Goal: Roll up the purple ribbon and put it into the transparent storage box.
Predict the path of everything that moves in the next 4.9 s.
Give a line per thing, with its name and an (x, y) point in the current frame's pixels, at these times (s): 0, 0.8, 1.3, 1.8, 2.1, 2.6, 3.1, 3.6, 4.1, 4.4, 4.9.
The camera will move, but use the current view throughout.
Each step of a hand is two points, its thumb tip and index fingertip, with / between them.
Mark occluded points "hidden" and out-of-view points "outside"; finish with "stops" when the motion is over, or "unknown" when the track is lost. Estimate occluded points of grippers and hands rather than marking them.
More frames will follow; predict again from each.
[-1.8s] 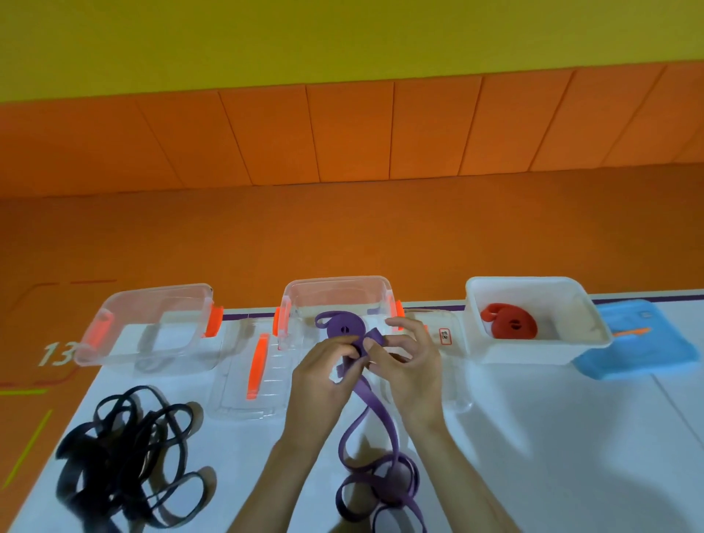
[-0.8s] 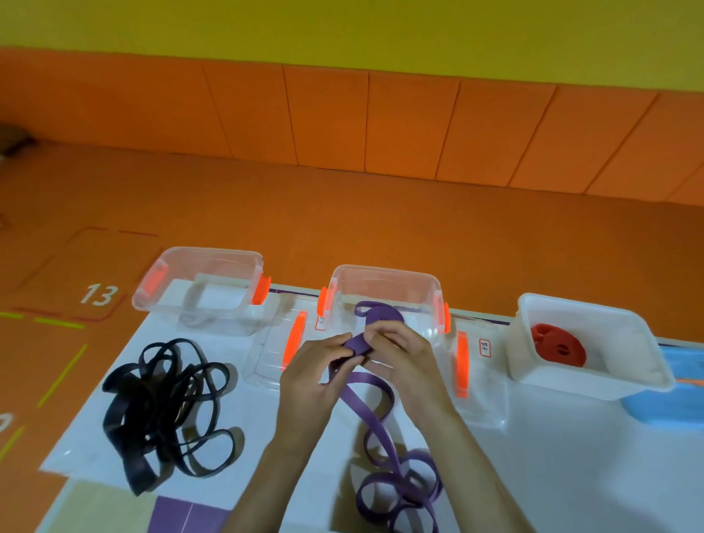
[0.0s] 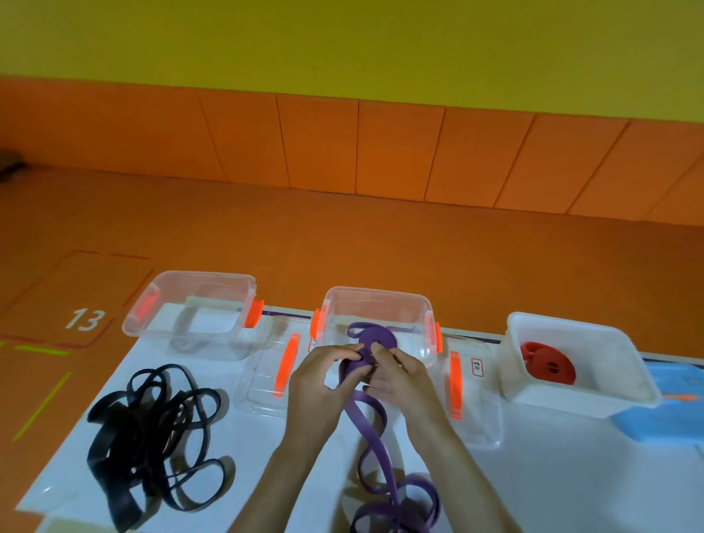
purple ribbon: (359, 418) (359, 409) (360, 395) (368, 378) (380, 358) (393, 363) (405, 351) (406, 356) (404, 367) (396, 363) (393, 367)
left hand: (363, 367)/(361, 354) (366, 364)/(363, 346) (364, 352)/(358, 341) (373, 340)/(370, 320) (378, 348)/(385, 335) (393, 355)/(397, 341) (408, 351)/(404, 323) (402, 359)/(395, 326) (404, 367)/(397, 335) (398, 371)/(400, 349) (393, 369)/(395, 345)
right hand: (371, 346)/(365, 354) (374, 351)/(365, 351) (379, 347)/(374, 336) (389, 344)/(385, 334) (382, 365)/(385, 345) (399, 366)/(399, 351) (424, 339)/(415, 334) (417, 350)/(416, 332) (412, 366)/(413, 350) (403, 370)/(408, 353) (398, 386)/(401, 359)

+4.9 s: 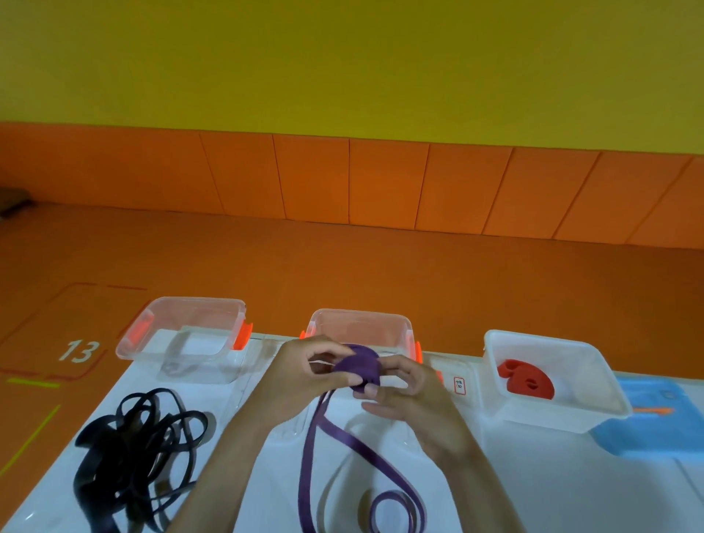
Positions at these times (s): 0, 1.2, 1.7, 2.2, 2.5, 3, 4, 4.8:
purple ribbon: (359, 371) (366, 360) (371, 356) (370, 358) (368, 367) (369, 368) (362, 347) (355, 360)
left hand: (359, 373)/(361, 351) (365, 368)/(367, 344) (367, 357)/(367, 337) (372, 360)/(370, 337) (371, 370)/(376, 352) (362, 383)/(369, 356) (354, 361)/(349, 331) (344, 365)/(346, 340)
right hand: (362, 387)/(366, 364) (370, 367)/(379, 355) (372, 362)/(380, 352) (371, 365)/(375, 350) (367, 377)/(373, 353) (372, 377)/(377, 354) (366, 358)/(367, 346) (364, 358)/(367, 342)

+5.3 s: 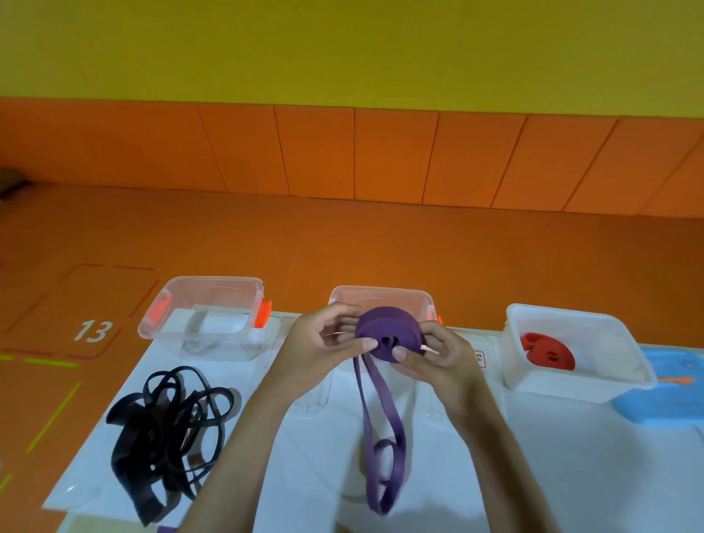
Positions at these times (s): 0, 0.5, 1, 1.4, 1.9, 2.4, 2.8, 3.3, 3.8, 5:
purple ribbon: (388, 334) (367, 341) (332, 375) (387, 373) (459, 386) (426, 356) (392, 316) (376, 306) (366, 305) (359, 313)
left hand: (375, 339)/(369, 312) (354, 348)/(349, 321) (323, 370)/(322, 342) (361, 375)/(354, 340) (452, 373)/(447, 336) (406, 347)/(403, 308) (370, 309)/(371, 281) (357, 301)/(354, 268) (349, 311)/(344, 287) (344, 307)/(341, 287)
right hand: (392, 352)/(400, 335) (380, 344)/(388, 328) (340, 392)/(352, 365) (397, 379)/(406, 366) (458, 400)/(472, 387) (422, 380)/(424, 350) (404, 325)/(405, 315) (394, 309)/(397, 304) (389, 302)/(391, 293) (376, 305)/(377, 300)

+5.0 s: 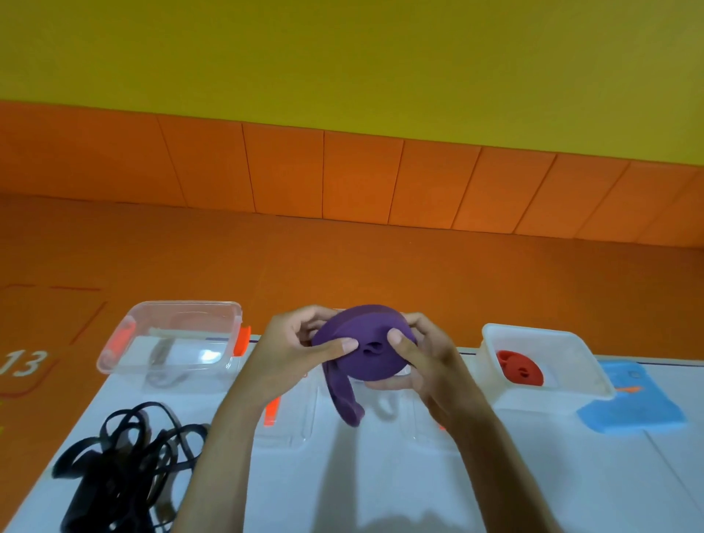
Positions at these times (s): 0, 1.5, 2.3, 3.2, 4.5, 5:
purple ribbon: (367, 343) (365, 363) (387, 348) (380, 363) (358, 396) (359, 383)
left hand: (355, 338)/(350, 317) (363, 356)/(357, 333) (291, 356)/(299, 366) (304, 388)/(302, 368) (346, 389)/(342, 369) (343, 379)/(338, 347)
right hand: (384, 334)/(382, 329) (370, 360)/(372, 340) (389, 344)/(397, 326) (384, 365)/(388, 343) (365, 374)/(353, 360) (367, 370)/(367, 352)

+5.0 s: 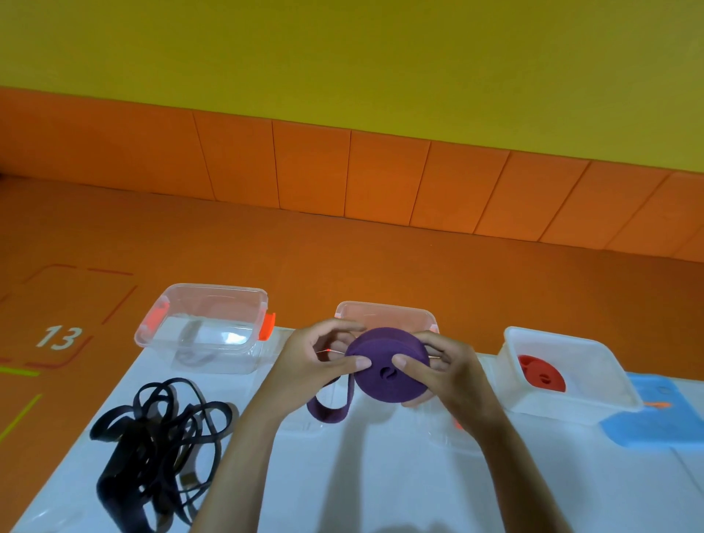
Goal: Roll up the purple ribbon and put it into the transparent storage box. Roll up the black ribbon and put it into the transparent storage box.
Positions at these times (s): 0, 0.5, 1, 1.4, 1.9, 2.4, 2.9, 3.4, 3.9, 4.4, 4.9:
purple ribbon: (386, 366) (383, 339) (380, 329) (388, 324) (409, 315) (399, 320) (386, 349) (384, 357) (383, 356) stops
left hand: (370, 361)/(367, 330) (358, 328)/(359, 309) (350, 311)/(348, 310) (357, 301)/(351, 300) (377, 308)/(370, 292) (379, 317)/(372, 313) (373, 345)/(371, 337) (369, 341)/(368, 340) (373, 348)/(370, 333) (370, 342)/(368, 331) (354, 347)/(363, 339)
right hand: (395, 353)/(395, 336) (398, 330)/(394, 330) (389, 331)/(395, 317) (389, 329)/(411, 304) (404, 317)/(435, 305) (421, 322)/(419, 316) (406, 348)/(404, 345) (401, 354)/(397, 350) (399, 356)/(398, 353) (397, 348)/(403, 346) (413, 357)/(408, 351)

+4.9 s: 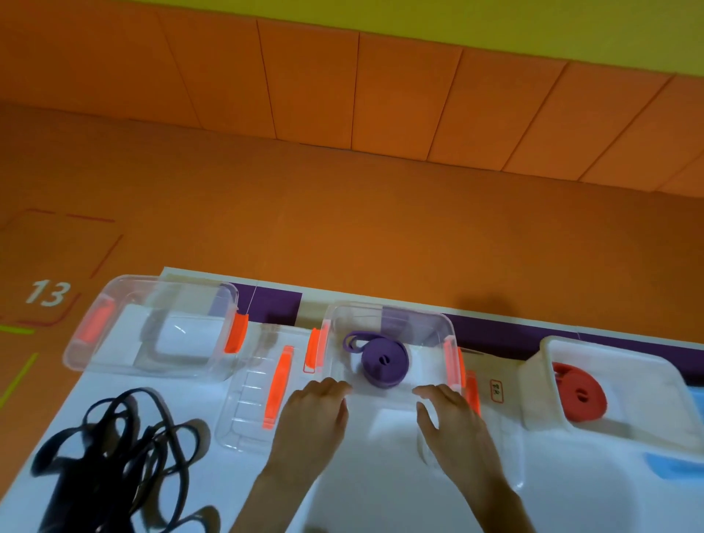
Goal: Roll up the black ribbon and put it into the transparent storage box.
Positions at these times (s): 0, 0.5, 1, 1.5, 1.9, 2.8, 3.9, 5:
black ribbon: (112, 467) (112, 467) (112, 467) (170, 461) (182, 463) (152, 459) (153, 457) (131, 459)
left hand: (340, 392)/(354, 376) (296, 519)/(308, 501) outside outside/(70, 512) outside/(92, 474) (35, 502)/(51, 421) (37, 491)/(37, 419) outside
right hand: (421, 403)/(414, 391) (422, 486)/(411, 465) outside outside/(168, 514) outside/(172, 531) (23, 454)/(29, 437) outside outside/(4, 411)

